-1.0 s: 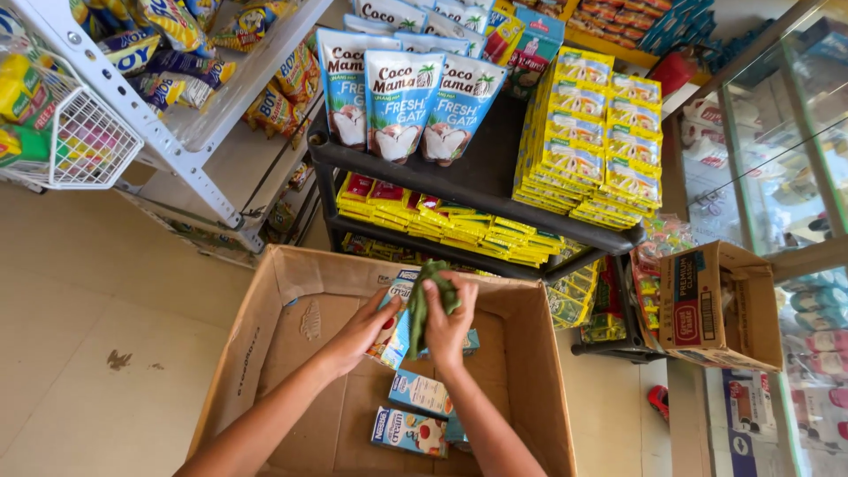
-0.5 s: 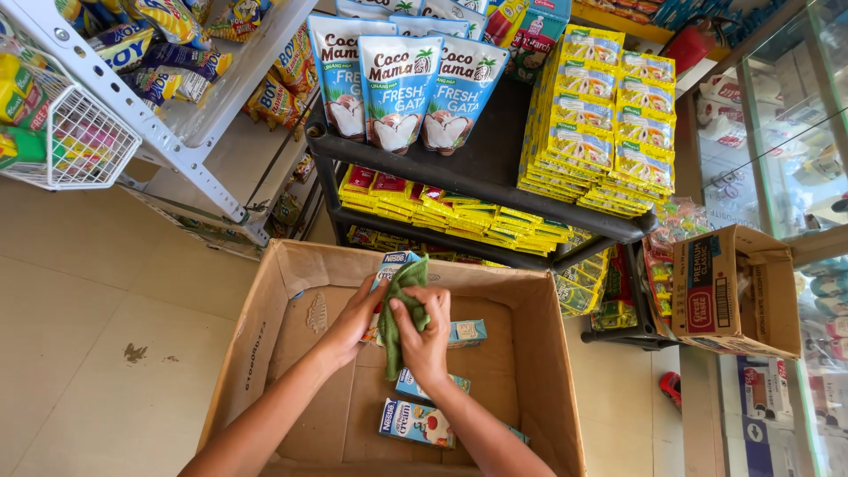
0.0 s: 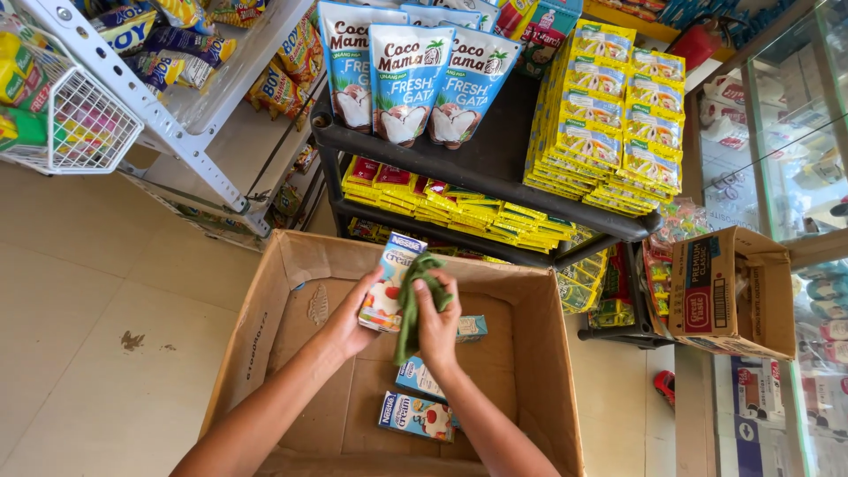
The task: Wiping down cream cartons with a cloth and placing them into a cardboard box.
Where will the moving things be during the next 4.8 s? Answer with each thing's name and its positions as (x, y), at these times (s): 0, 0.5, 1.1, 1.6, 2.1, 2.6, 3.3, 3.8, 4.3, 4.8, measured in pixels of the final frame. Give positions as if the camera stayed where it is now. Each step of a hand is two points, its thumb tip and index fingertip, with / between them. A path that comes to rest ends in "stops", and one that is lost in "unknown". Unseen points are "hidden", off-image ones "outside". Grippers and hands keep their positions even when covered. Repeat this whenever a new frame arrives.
blue Nestlé cream carton: (391, 282) (398, 297) (402, 288) (412, 317) (401, 305) (395, 301) (397, 293) (401, 336) (398, 309) (402, 306)
green cloth: (417, 298) (427, 281) (386, 301) (460, 274) (443, 275) (419, 280) (370, 342) (426, 291) (434, 291) (402, 310)
left hand: (377, 270)/(402, 275) (392, 269)/(405, 273) (379, 277)/(393, 285) (399, 281)/(422, 297) (393, 282)/(409, 296) (390, 279)/(399, 275) (388, 279)/(396, 255) (402, 303)/(410, 275) (378, 271)/(406, 264) (394, 286)/(402, 265)
right hand: (419, 282)/(426, 272) (412, 281)/(422, 271) (365, 322)/(368, 313) (461, 258)/(470, 248) (447, 258)/(456, 242) (400, 293)/(404, 284) (342, 368)/(351, 362) (411, 299)/(413, 289) (423, 285)/(434, 279) (387, 319)/(391, 310)

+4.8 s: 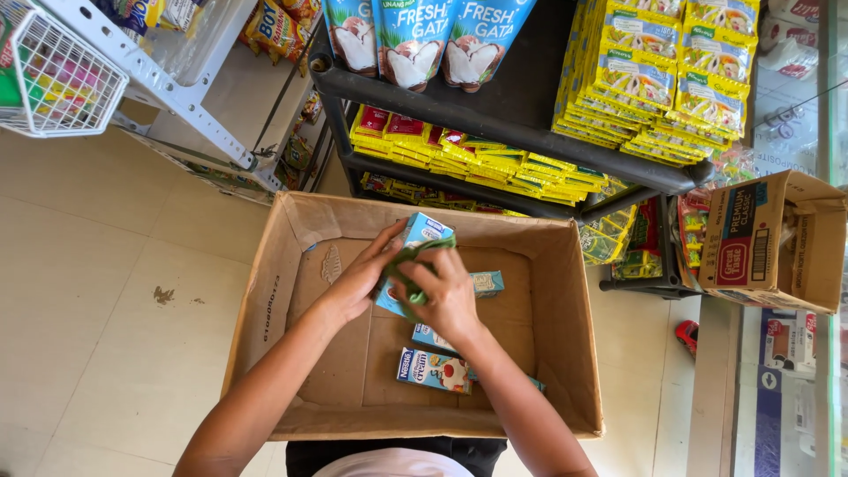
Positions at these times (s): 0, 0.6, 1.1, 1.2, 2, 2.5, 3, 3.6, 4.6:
blue Nestlé cream carton: (412, 262) (414, 272) (419, 244) (422, 241) (421, 250) (425, 275) (424, 253) (421, 281) (406, 293)
green cloth: (412, 268) (446, 250) (404, 284) (418, 271) (405, 298) (464, 255) (408, 294) (457, 255) (435, 270)
left hand: (403, 242)/(411, 218) (412, 248)/(420, 215) (395, 232)/(401, 199) (398, 232)/(405, 199) (403, 241)/(408, 208) (420, 255)/(430, 222) (405, 242)/(413, 209) (421, 260)/(436, 228) (407, 244)/(426, 248)
right hand: (397, 277)/(400, 267) (416, 265)/(424, 255) (380, 306)/(384, 299) (401, 289)/(402, 280) (376, 318)/(376, 309) (461, 242)/(469, 231) (384, 309)/(385, 300) (451, 251)/(458, 239) (428, 252)/(437, 248)

